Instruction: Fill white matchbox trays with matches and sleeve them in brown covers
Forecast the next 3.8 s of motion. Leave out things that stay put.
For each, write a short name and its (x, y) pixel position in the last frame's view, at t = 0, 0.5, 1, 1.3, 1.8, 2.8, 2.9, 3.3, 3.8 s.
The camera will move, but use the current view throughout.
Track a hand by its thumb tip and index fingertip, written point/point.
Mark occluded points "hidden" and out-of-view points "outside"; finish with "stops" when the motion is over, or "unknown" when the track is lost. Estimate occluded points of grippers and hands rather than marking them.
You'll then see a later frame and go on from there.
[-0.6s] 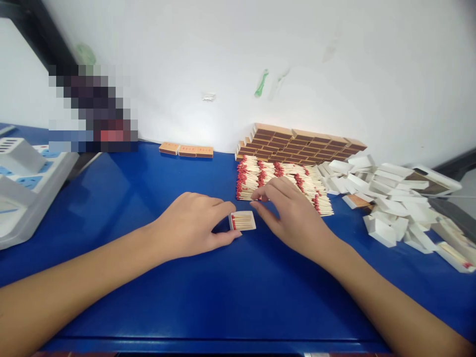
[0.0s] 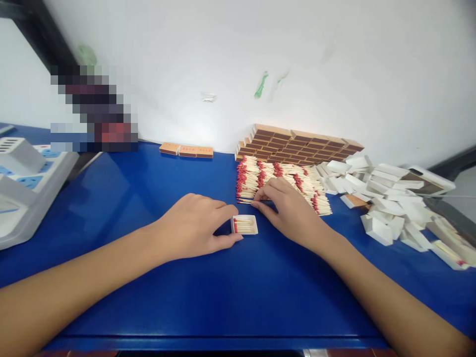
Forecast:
red-tipped match: hidden hidden hidden hidden hidden (244, 203) (245, 203) (242, 211) (239, 215)
right hand: (255, 201)/(257, 204) (259, 201)/(260, 206) (255, 202)/(255, 208) (251, 209)/(249, 209) (255, 207)/(258, 211) (251, 202)/(253, 206) (253, 201)/(253, 205) (252, 211)/(253, 215) (249, 220)/(247, 224)

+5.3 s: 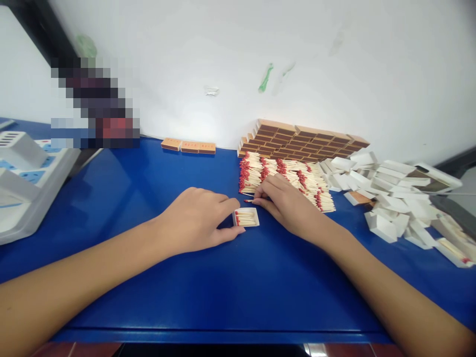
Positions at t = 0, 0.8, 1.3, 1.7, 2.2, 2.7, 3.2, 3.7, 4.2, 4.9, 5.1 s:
red-tipped match: (250, 201) (245, 212) hidden hidden hidden hidden hidden hidden hidden hidden hidden
red-tipped match: hidden hidden (247, 196) (248, 198) (248, 207) (246, 210) hidden hidden hidden hidden hidden
red-tipped match: hidden hidden hidden hidden hidden hidden (247, 194) (247, 197) (247, 198) (243, 209) (242, 210)
right hand: (256, 198)/(258, 204) (248, 216)/(252, 218) (257, 196)/(255, 197) (254, 197)/(257, 202) (259, 205)/(262, 209) (254, 207)/(255, 212) (255, 196)/(251, 196) (254, 195)/(256, 202) (254, 199)/(257, 202) (252, 210)/(254, 215) (251, 211)/(253, 215)

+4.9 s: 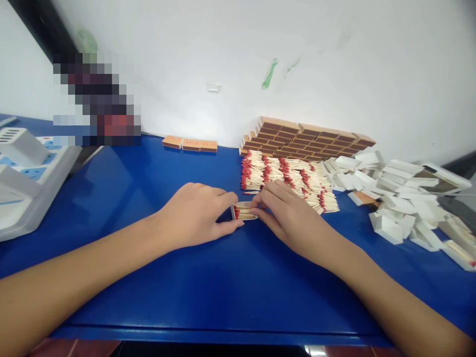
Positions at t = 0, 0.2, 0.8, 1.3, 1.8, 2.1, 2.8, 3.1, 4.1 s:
red-tipped match: hidden hidden hidden hidden hidden hidden (277, 204) (271, 198) (251, 206)
right hand: (254, 209)/(256, 214) (253, 210)/(255, 214) (258, 196)/(260, 199) (260, 197)/(262, 201) (261, 195)/(262, 201) (256, 205)/(260, 210) (280, 204)/(282, 205) (277, 204)/(281, 206) (260, 206)/(263, 210)

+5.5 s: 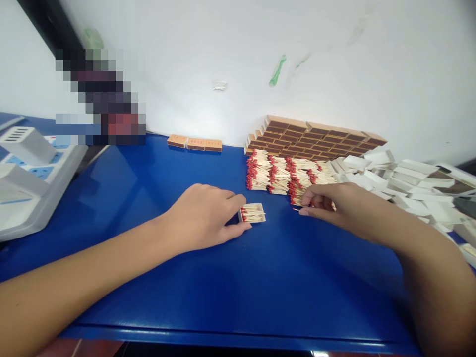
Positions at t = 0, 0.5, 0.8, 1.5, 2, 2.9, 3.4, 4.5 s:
red-tipped matches: (297, 208) (298, 208) (298, 207) (293, 209) (292, 208) (291, 207) (257, 213) (257, 209)
right hand: (299, 209)/(306, 211) (298, 209)/(306, 215) (298, 209)/(306, 216) (296, 210)/(304, 219) (294, 212)/(299, 215) (289, 207)/(297, 212) (265, 214)/(269, 217) (267, 213)/(271, 218)

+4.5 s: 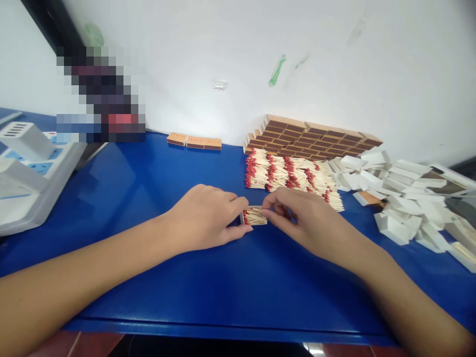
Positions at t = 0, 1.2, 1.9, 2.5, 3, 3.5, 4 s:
right hand: (266, 211)/(269, 216) (262, 217)/(261, 221) (292, 190)/(295, 195) (295, 203)/(302, 208) (297, 204)/(299, 207) (295, 205)/(300, 211) (292, 207)/(300, 211)

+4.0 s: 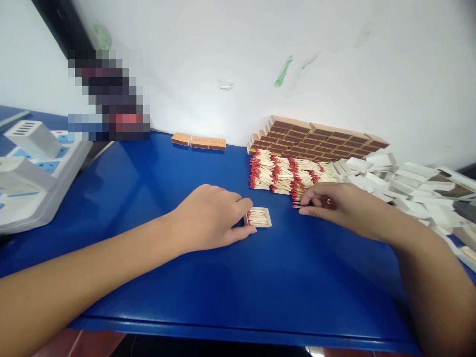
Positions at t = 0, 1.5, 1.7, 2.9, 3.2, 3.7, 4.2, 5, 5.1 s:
red-tipped match: (297, 207) (261, 212) hidden hidden hidden hidden hidden hidden hidden
red-tipped match: hidden hidden hidden (299, 204) (295, 206) (263, 213) (257, 215) hidden hidden
right hand: (297, 208)/(305, 212) (273, 214)/(273, 216) (284, 206)/(284, 209) (308, 206)/(308, 211) (301, 206)/(304, 212) (275, 215)/(274, 218) (266, 215)/(264, 218) (303, 205)/(303, 208) (301, 204)/(303, 210)

